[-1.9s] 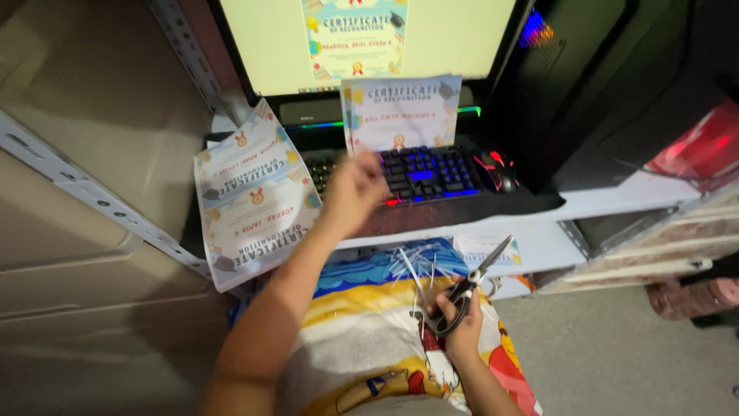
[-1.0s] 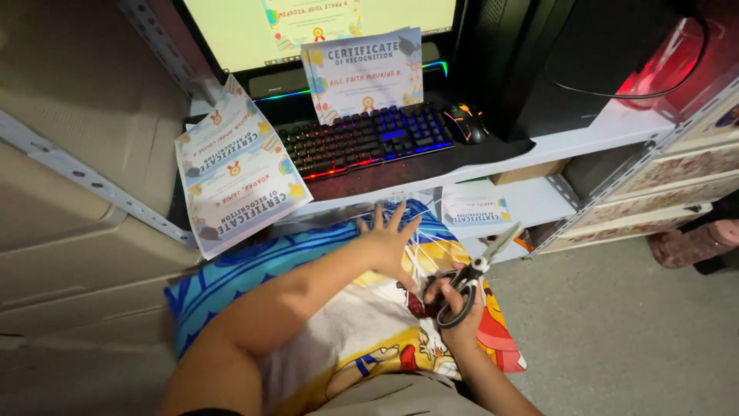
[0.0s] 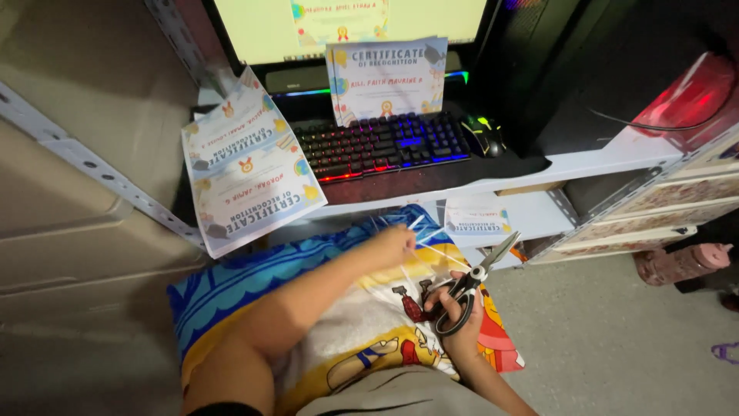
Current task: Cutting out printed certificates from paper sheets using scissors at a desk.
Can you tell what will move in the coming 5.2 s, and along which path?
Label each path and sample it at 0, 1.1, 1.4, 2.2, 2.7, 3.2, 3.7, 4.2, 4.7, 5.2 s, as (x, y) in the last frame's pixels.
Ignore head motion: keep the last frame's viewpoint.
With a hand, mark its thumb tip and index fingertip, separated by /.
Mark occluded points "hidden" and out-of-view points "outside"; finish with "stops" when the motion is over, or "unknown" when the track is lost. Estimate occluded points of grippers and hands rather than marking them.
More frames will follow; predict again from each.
black-handled scissors: (475, 277) (471, 276) (449, 261) (389, 222) (384, 221) (384, 221) (415, 231) (424, 264) (424, 275) (438, 276)
printed certificate (Nordan, Jamir): (259, 196) (259, 196) (259, 196) (259, 196) (259, 196) (250, 189) (329, 220) (332, 249) (336, 243) (340, 215)
printed certificate (Pascua, Amari Louise): (234, 129) (234, 129) (234, 129) (234, 129) (234, 129) (228, 120) (334, 131) (395, 191) (406, 197) (425, 197)
left hand: (409, 254)/(411, 255) (414, 225)/(401, 207) (405, 234)/(389, 225) (308, 203)/(314, 172) (308, 206)/(312, 185) (283, 176)/(293, 161) (365, 268)/(373, 271) (301, 284)/(284, 262) (280, 232)/(267, 215) (316, 245)/(316, 229)
right hand: (444, 294)/(453, 276) (443, 290)/(452, 272) (430, 285)/(432, 268) (399, 241)/(374, 233) (394, 242)/(370, 233) (394, 243)/(369, 231) (421, 222)/(374, 208) (393, 266)/(401, 247) (394, 253)/(397, 232) (415, 260)/(419, 266)

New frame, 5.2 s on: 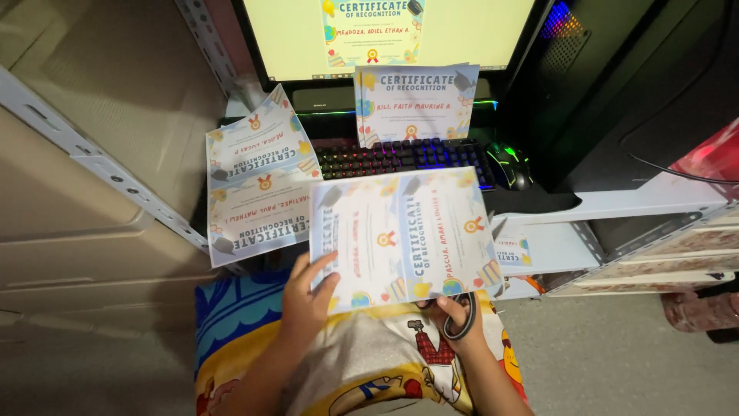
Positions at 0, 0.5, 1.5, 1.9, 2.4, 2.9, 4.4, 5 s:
black-handled scissors: (460, 317) (478, 291) (437, 302) (437, 299) (434, 297) (434, 296) (449, 324) (448, 375)
printed certificate (Nordan, Jamir): (360, 243) (350, 199) (341, 193) (348, 192) (342, 193) (342, 192) (369, 217) (372, 291)
printed certificate (Pascua, Amari Louise): (450, 232) (428, 189) (484, 164) (489, 166) (484, 164) (486, 164) (486, 183) (440, 209)
left hand: (335, 276)/(335, 258) (329, 242)/(333, 222) (337, 268)/(329, 240) (339, 270)/(331, 242) (337, 271)/(331, 241) (337, 271)/(330, 243) (350, 287)/(342, 255) (371, 220)/(366, 146)
right hand: (436, 298)/(440, 303) (468, 317)/(457, 288) (444, 342)/(413, 306) (445, 336)/(413, 305) (440, 334)/(414, 308) (436, 331)/(416, 309) (441, 329)/(416, 287) (424, 355)/(414, 308)

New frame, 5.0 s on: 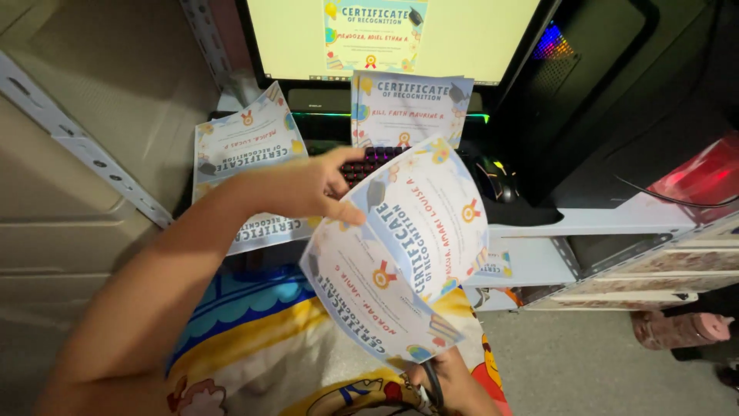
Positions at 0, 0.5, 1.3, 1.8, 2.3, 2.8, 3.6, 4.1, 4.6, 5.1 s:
black-handled scissors: (431, 384) (425, 342) (421, 340) (423, 337) (424, 334) (426, 329) (427, 327) (423, 326) (415, 311) (417, 301)
printed certificate (Nordan, Jamir): (369, 294) (341, 281) (341, 295) (351, 299) (355, 302) (363, 302) (364, 314) (356, 313) (322, 276) (242, 196)
printed certificate (Pascua, Amari Louise): (433, 217) (445, 208) (464, 231) (463, 228) (467, 234) (482, 244) (472, 238) (463, 241) (430, 197) (257, 134)
left hand: (365, 223)/(363, 150) (365, 230)/(403, 214) (384, 245)/(425, 232) (389, 253)/(431, 240) (392, 264)/(436, 249) (399, 273)/(443, 261) (408, 263)/(440, 261) (402, 265)/(434, 259) (345, 202)/(384, 190) (193, 146)/(201, 147)
right hand: (409, 363)/(400, 315) (415, 370)/(393, 352) (421, 364)/(392, 328) (422, 363)/(403, 314) (415, 357)/(400, 318) (422, 357)/(401, 314) (419, 349)/(403, 303) (413, 349)/(399, 309) (414, 353)/(396, 323) (412, 331)/(397, 312)

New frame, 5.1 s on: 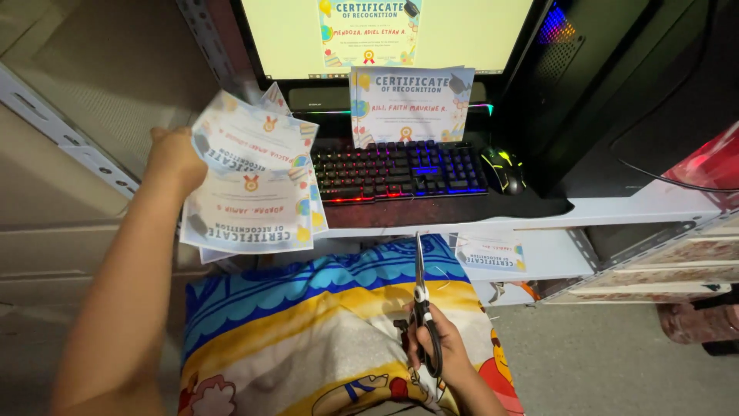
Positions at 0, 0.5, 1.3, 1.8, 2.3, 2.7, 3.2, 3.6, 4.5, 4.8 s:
black-handled scissors: (421, 298) (438, 284) (462, 250) (481, 253) (441, 307) (435, 312) (438, 309) stops
printed certificate (Nordan, Jamir): (248, 199) (274, 220) (375, 258) (381, 262) (337, 230) (336, 231) (343, 235) stops
printed certificate (Pascua, Amari Louise): (260, 136) (255, 156) stops
left hand: (199, 151)/(207, 152) (245, 183)/(253, 177) (337, 272)/(329, 219) (330, 242)/(324, 246) (270, 243)/(260, 226) (266, 245)/(256, 230) (273, 248)/(261, 228) (274, 248)/(265, 235) (276, 248)/(267, 233) (276, 246)/(264, 226)
right hand: (417, 329)/(402, 310) (415, 321)/(415, 289) (420, 270)/(443, 252) (438, 271)/(465, 249) (430, 345)/(416, 303) (431, 351)/(414, 313) (436, 347)/(417, 313) (437, 345)/(418, 314) (442, 346)/(419, 314) (443, 347)/(419, 317)

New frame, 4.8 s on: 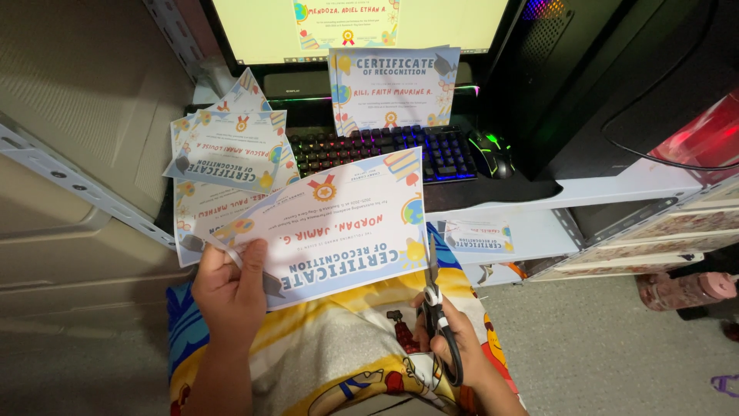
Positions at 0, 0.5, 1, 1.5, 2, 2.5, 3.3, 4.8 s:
printed certificate (Nordan, Jamir): (330, 228) (331, 229) (331, 230) (332, 230) (331, 229) (331, 228) (331, 228) (344, 244)
left hand: (258, 246)/(244, 225) (258, 246)/(242, 222) (259, 249)/(246, 229) (259, 248)/(254, 249) (260, 247)/(255, 249) (262, 248)/(257, 257) (260, 246)/(255, 254) (276, 258)/(270, 264)

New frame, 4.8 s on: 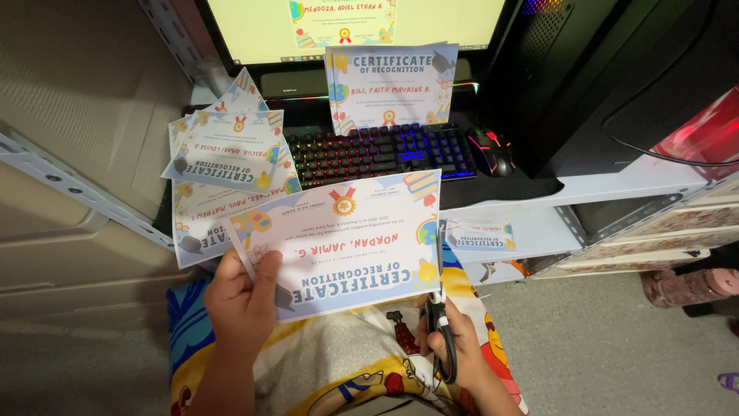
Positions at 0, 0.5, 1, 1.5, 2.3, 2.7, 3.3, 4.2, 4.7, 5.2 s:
black-handled scissors: (438, 305) (439, 310) (441, 318) (442, 319) (447, 314) (452, 324) (454, 324) (449, 337) (453, 340) (459, 335)
printed certificate (Nordan, Jamir): (342, 245) (343, 245) (349, 250) (348, 250) (351, 253) (362, 266) (362, 266) (362, 266) (367, 271) (368, 274)
left hand: (273, 260)/(268, 266) (275, 261)/(270, 266) (280, 264)/(272, 245) (280, 264)/(271, 241) (281, 266)/(278, 257) (289, 272)/(286, 252) (292, 273)/(289, 256) (291, 272)/(287, 254) (294, 277)/(294, 263) (296, 276)/(296, 266)
right hand: (434, 336)/(415, 310) (432, 335)/(415, 308) (434, 332)/(420, 291) (421, 329)/(418, 306) (425, 327)/(428, 278) (429, 324)/(427, 292) (431, 319)/(431, 283) (430, 319)/(427, 286) (433, 317)/(428, 288) (435, 320)/(439, 275)

